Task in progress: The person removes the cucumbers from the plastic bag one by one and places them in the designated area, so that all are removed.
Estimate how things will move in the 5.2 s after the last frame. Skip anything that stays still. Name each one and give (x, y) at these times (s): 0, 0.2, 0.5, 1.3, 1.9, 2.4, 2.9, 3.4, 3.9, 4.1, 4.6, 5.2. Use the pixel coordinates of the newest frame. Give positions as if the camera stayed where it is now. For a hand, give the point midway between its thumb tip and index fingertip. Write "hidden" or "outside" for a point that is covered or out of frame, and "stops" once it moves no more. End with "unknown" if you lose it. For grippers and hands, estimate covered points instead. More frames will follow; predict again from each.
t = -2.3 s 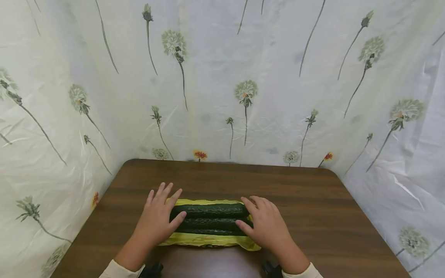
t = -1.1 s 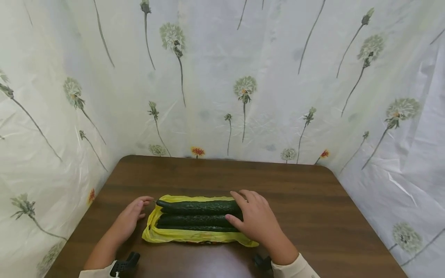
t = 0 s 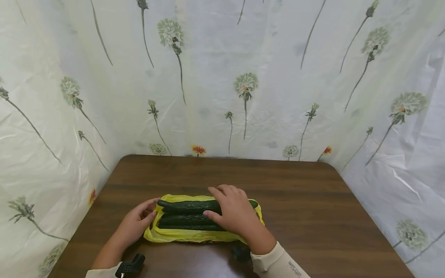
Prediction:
long dark green cucumber: (205, 206) (205, 206) (205, 206) (205, 206) (207, 206) (207, 206) (213, 204) (227, 199) (241, 198) (247, 197) (259, 195) (270, 192)
right hand: (215, 198) (212, 199) (210, 202) (210, 205) (210, 206) (210, 206) (217, 204) (229, 199) (245, 197) (249, 197) (260, 195) (271, 191)

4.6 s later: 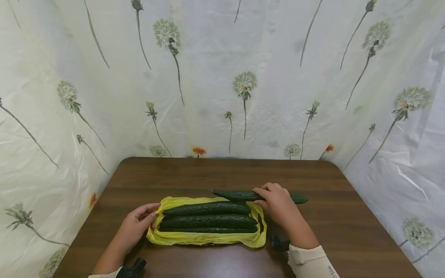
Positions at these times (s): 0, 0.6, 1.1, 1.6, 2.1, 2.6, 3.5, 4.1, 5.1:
long dark green cucumber: (260, 196) (272, 193) (286, 192) (292, 193) stops
right hand: (261, 195) (273, 191) (284, 191) (291, 191) (294, 194) (293, 193) (281, 189) (258, 195) (222, 211)

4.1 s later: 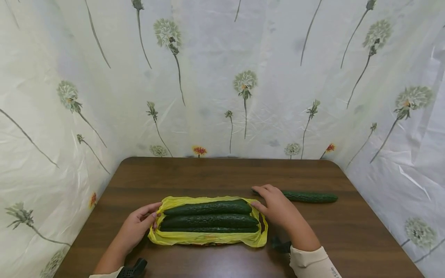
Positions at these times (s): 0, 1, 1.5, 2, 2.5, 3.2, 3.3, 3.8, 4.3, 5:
long dark green cucumber: (209, 221) (209, 221) (209, 221) (209, 221) (210, 221) (210, 220) (210, 220) (210, 220) (211, 219) (220, 214)
right hand: (259, 194) (222, 211) (214, 220) (213, 221) (214, 219) (215, 218) (214, 218) (214, 219) (217, 217) (225, 212)

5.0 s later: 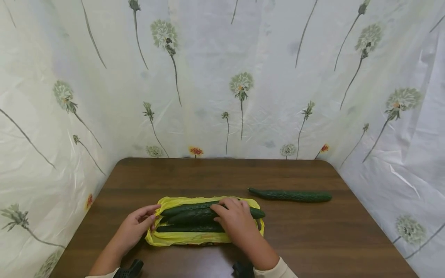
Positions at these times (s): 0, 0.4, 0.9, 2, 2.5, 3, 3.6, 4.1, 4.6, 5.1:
long dark green cucumber: (216, 215) (222, 212) (234, 207) (260, 201) (270, 201) (277, 202) (284, 203) (290, 204) (295, 205) (298, 205)
right hand: (221, 212) (228, 209) (238, 204) (264, 199) (274, 200) (280, 201) (286, 202) (291, 202) (296, 203) (299, 203)

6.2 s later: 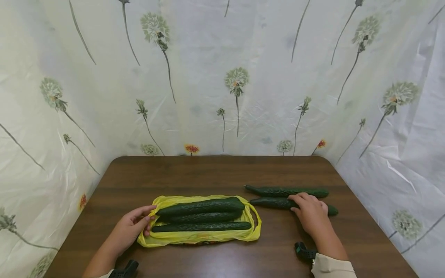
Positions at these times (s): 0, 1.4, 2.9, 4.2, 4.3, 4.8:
right hand: (295, 200) (297, 200) (244, 193) (213, 203) stops

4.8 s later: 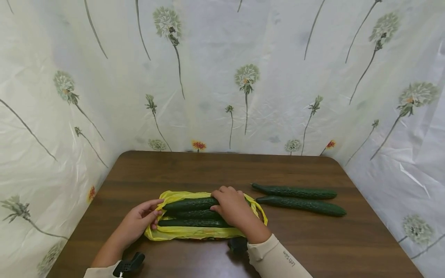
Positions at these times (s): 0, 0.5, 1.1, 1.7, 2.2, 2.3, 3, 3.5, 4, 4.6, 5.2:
long dark green cucumber: (207, 203) (208, 202) (213, 202) (223, 202) (235, 201) (239, 200) (255, 200) (266, 204) (276, 206) (286, 208) (295, 209)
right hand: (219, 201) (219, 200) (226, 200) (235, 200) (246, 199) (250, 199) (266, 199) (275, 202) (285, 204) (295, 206) (302, 208)

